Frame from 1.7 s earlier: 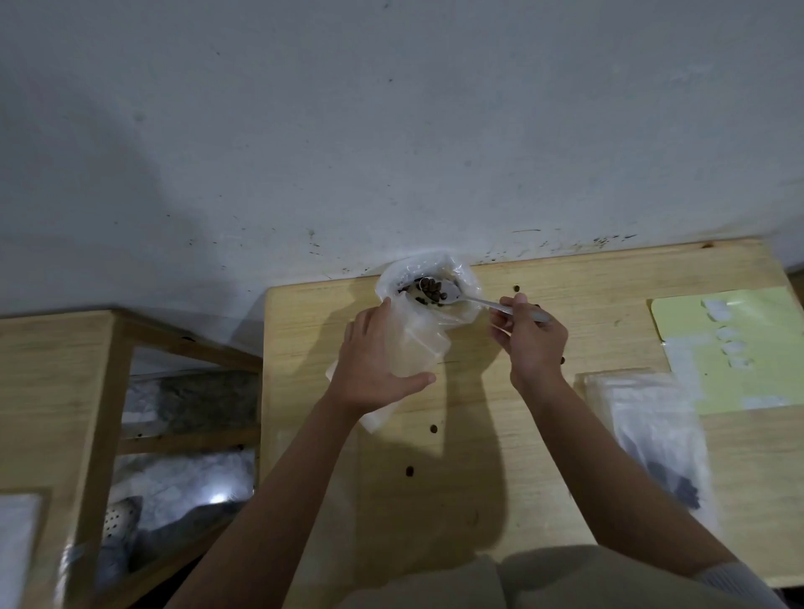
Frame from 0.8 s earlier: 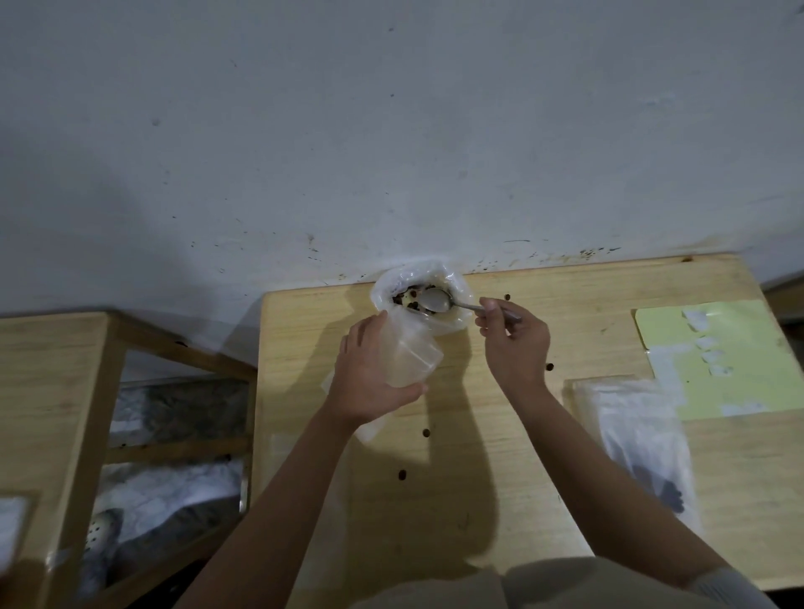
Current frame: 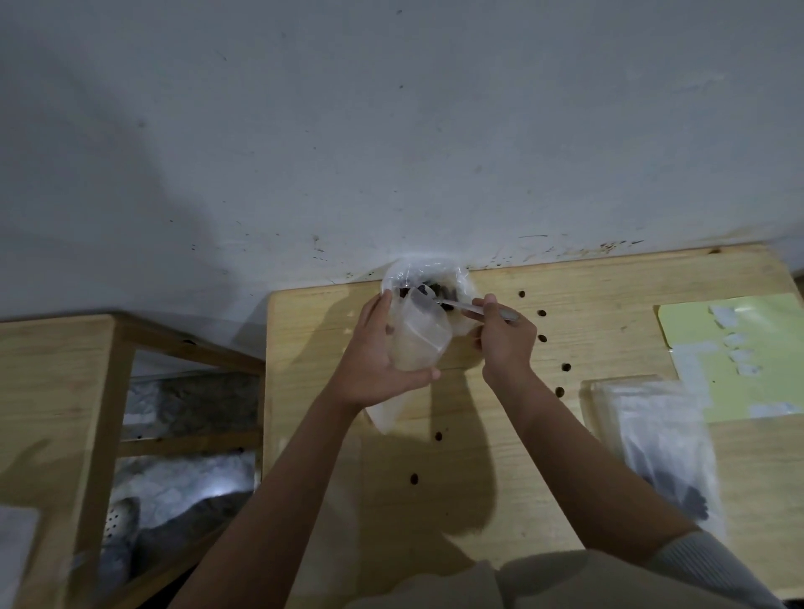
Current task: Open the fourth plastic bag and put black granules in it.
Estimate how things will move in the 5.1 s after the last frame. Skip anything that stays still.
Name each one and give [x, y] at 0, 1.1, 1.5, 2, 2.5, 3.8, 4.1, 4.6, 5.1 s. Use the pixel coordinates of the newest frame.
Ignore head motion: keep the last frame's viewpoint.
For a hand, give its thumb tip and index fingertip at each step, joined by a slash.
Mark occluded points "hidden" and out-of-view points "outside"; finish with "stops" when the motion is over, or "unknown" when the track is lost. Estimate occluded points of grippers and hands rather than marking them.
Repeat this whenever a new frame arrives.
metal spoon: [462, 306] [504, 321] [472, 312] stops
translucent zip bag: [408, 348] [410, 365] [407, 356] [432, 393] [535, 527] [763, 582] [714, 511] [675, 470] [683, 487]
left hand: [437, 373]/[389, 289] [445, 390]/[388, 313] [443, 381]/[372, 307] [476, 417]/[394, 328] [492, 482]/[499, 501] [736, 533]/[734, 529] [667, 503]/[652, 507] [669, 480]/[640, 449] [526, 510]/[503, 480]
right hand: [490, 297]/[472, 302] [546, 313]/[529, 313] [498, 301]/[487, 310] [475, 382]/[480, 375] [584, 460]/[578, 473] [754, 527]/[758, 527] [753, 474]/[784, 435] [701, 481]/[696, 432] [571, 490]/[563, 463]

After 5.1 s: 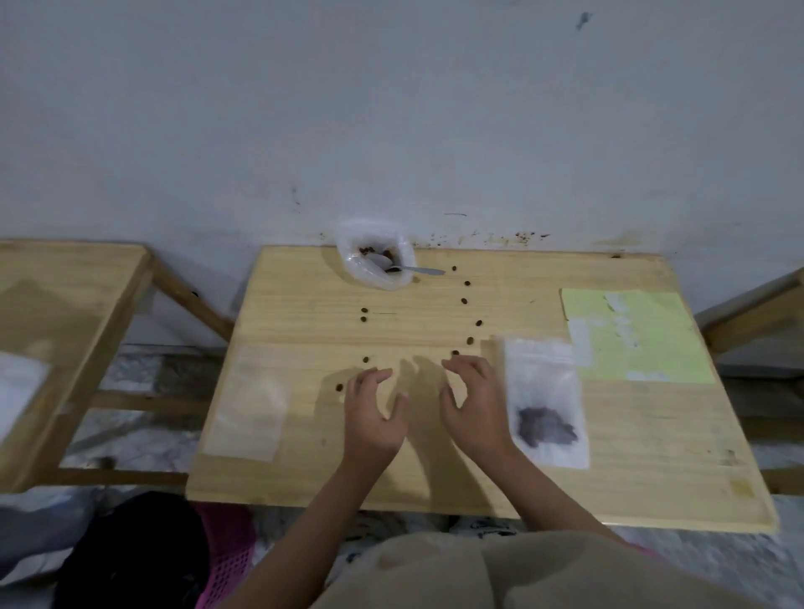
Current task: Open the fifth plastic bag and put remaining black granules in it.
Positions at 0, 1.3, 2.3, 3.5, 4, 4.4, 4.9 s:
translucent zip bag: [253, 402] [251, 368] [406, 369] [452, 358] [455, 342] [454, 349] [437, 345]
left hand: [406, 391]/[395, 373] [250, 344]/[252, 336] [402, 341]/[388, 345] [436, 348]/[427, 343] [474, 386]/[430, 293] [446, 390]/[424, 309] [454, 384]/[408, 312]
right hand: [445, 385]/[442, 365] [292, 351]/[283, 352] [409, 357]/[408, 369] [475, 339]/[452, 339] [458, 349]/[472, 323] [459, 360]/[475, 322] [433, 363]/[445, 318]

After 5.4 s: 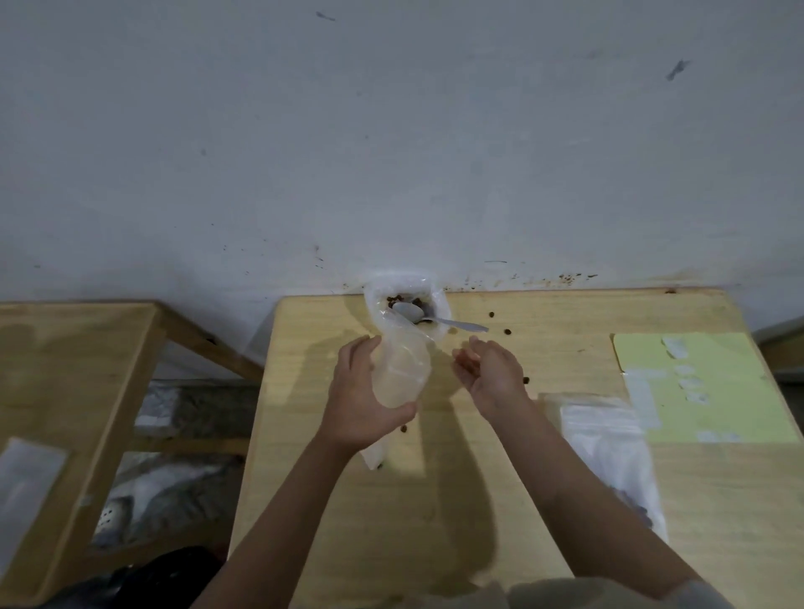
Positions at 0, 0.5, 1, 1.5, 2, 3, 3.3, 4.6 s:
metal spoon: [438, 320] [431, 309] [441, 316] [452, 305] [464, 324] [471, 328] [473, 312] [467, 321]
translucent zip bag: [397, 379] [382, 361] [397, 365] [401, 362] stops
left hand: [421, 405]/[380, 334] [413, 366]/[386, 303] [427, 378]/[382, 305] [430, 377]/[389, 306] [432, 378]/[393, 308] [421, 387]/[395, 313] stops
right hand: [467, 343]/[473, 342] [444, 305]/[439, 300] [454, 331]/[447, 316] [464, 300]/[458, 299] [484, 321]/[476, 321] [500, 321]/[488, 320] [499, 310]/[490, 306] [493, 324]/[483, 320]

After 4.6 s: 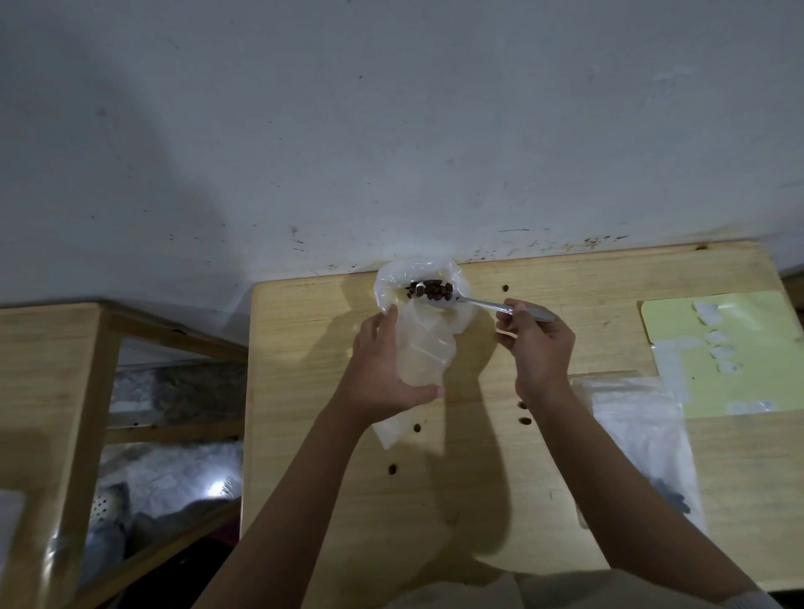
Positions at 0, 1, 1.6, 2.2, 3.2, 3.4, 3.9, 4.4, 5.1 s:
metal spoon: [484, 304] [473, 318] [469, 308] [475, 308] [498, 303] [480, 294] [465, 305] [463, 310] [480, 308]
translucent zip bag: [413, 359] [422, 356] [427, 361] [415, 363] [414, 356] [414, 354] [421, 351] [426, 346] [416, 360]
right hand: [516, 307]/[505, 304] [493, 303]/[483, 318] [491, 313]/[486, 309] [508, 303]/[498, 305] [532, 298]/[522, 298] [505, 291]/[498, 289] [484, 309]/[477, 305] [484, 313]/[478, 310] [507, 310]/[500, 308]

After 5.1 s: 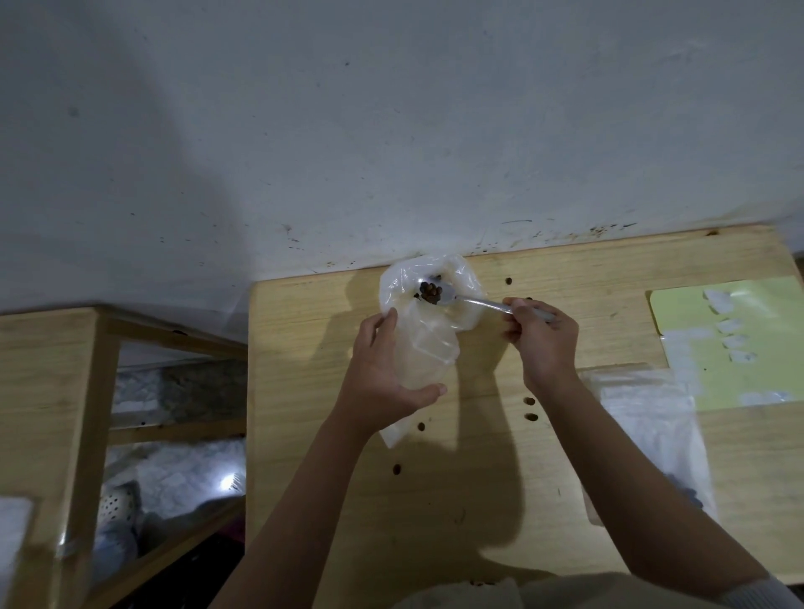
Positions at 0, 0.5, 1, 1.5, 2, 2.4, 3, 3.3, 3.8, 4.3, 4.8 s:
metal spoon: [482, 303] [500, 308] [465, 303] [464, 322] [473, 317] [491, 310] [468, 318] [468, 305] [467, 293] [470, 291] [468, 298]
translucent zip bag: [418, 359] [420, 354] [415, 358] [423, 358] [417, 368] [415, 367] [424, 360] [425, 365] [428, 374] stops
left hand: [450, 391]/[395, 308] [450, 381]/[393, 304] [444, 384]/[388, 311] [449, 394]/[398, 312] [445, 399]/[391, 320] [445, 389]/[390, 315] [459, 376]/[396, 303] [459, 380]/[396, 310] [462, 388]/[404, 320] [463, 384]/[400, 317] [459, 380]/[402, 319]
right hand: [511, 304]/[503, 303] [537, 304]/[526, 305] [488, 306]/[481, 302] [485, 322]/[475, 322] [496, 319]/[490, 317] [525, 311]/[516, 311] [497, 330]/[486, 324] [497, 332]/[482, 318] [495, 317]/[480, 303] [505, 320]/[488, 304] [500, 324]/[484, 312]

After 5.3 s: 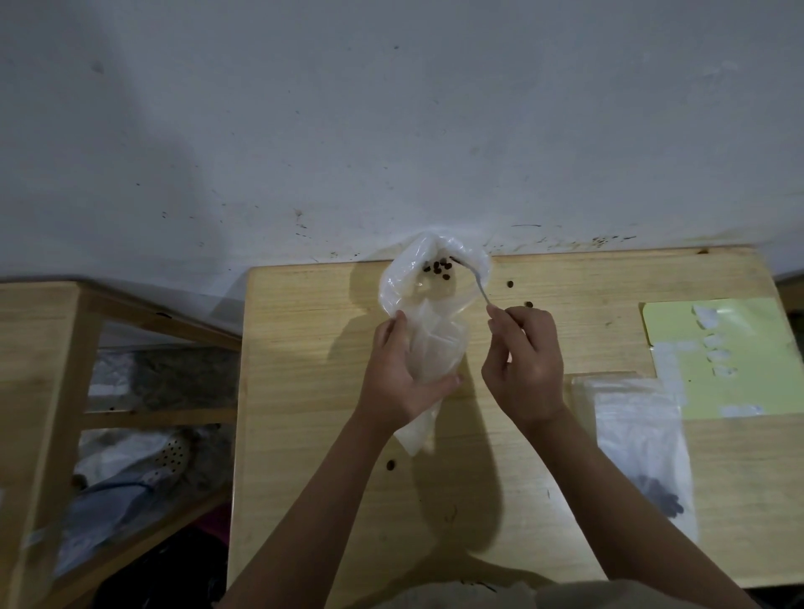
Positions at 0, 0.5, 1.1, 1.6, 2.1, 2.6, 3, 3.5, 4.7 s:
metal spoon: [480, 285] [477, 286] [475, 298] [482, 299] [513, 300] [497, 284] [458, 293] [464, 288] [499, 326]
translucent zip bag: [428, 367] [428, 370] [420, 364] [421, 360] [418, 357] [412, 351] [411, 352] [412, 349] [415, 363]
left hand: [458, 376]/[402, 308] [464, 372]/[404, 310] [456, 363]/[401, 303] [457, 369]/[400, 300] [450, 373]/[395, 298] [445, 368]/[390, 296] [445, 366]/[388, 299] [446, 356]/[390, 294] [444, 385]/[393, 306]
right hand: [509, 322]/[496, 302] [501, 302]/[494, 292] [497, 308]/[490, 301] [513, 307]/[503, 305] [550, 300]/[536, 299] [528, 280]/[514, 279] [484, 287]/[473, 288] [486, 295]/[477, 292] [535, 321]/[524, 318]

